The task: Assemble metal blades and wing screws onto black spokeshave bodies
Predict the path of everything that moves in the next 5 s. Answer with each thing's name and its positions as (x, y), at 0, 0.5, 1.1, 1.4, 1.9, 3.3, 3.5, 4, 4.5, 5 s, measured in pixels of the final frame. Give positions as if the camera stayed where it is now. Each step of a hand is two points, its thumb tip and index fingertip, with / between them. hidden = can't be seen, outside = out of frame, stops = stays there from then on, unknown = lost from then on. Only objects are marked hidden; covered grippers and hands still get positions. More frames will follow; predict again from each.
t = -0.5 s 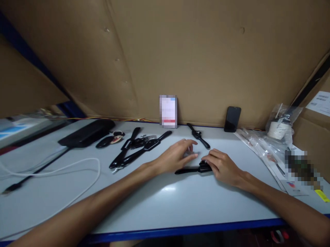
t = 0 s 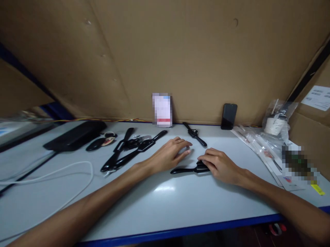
black spokeshave body: (202, 168) (202, 169) (200, 171) (201, 170) (198, 172) (198, 166) (199, 166) (202, 166) (198, 164) (198, 162)
small silver wing screw: hidden hidden hidden hidden hidden hidden (202, 159) (208, 152) hidden hidden
left hand: (191, 152)/(193, 149) (201, 178)/(201, 163) (203, 178)/(198, 167) (202, 177)/(199, 167) (200, 180)/(198, 167) (198, 175)/(200, 165) (199, 169)/(198, 164) (201, 180)/(204, 163) (198, 168)/(197, 167) (197, 164)/(198, 162)
right hand: (204, 161)/(196, 162) (206, 162)/(196, 163) (206, 162)/(197, 164) (206, 161)/(197, 163) (205, 165)/(197, 167) (203, 161)/(196, 163) (204, 159)/(198, 161) (208, 153)/(203, 153) (204, 161)/(199, 163) (204, 157)/(198, 160)

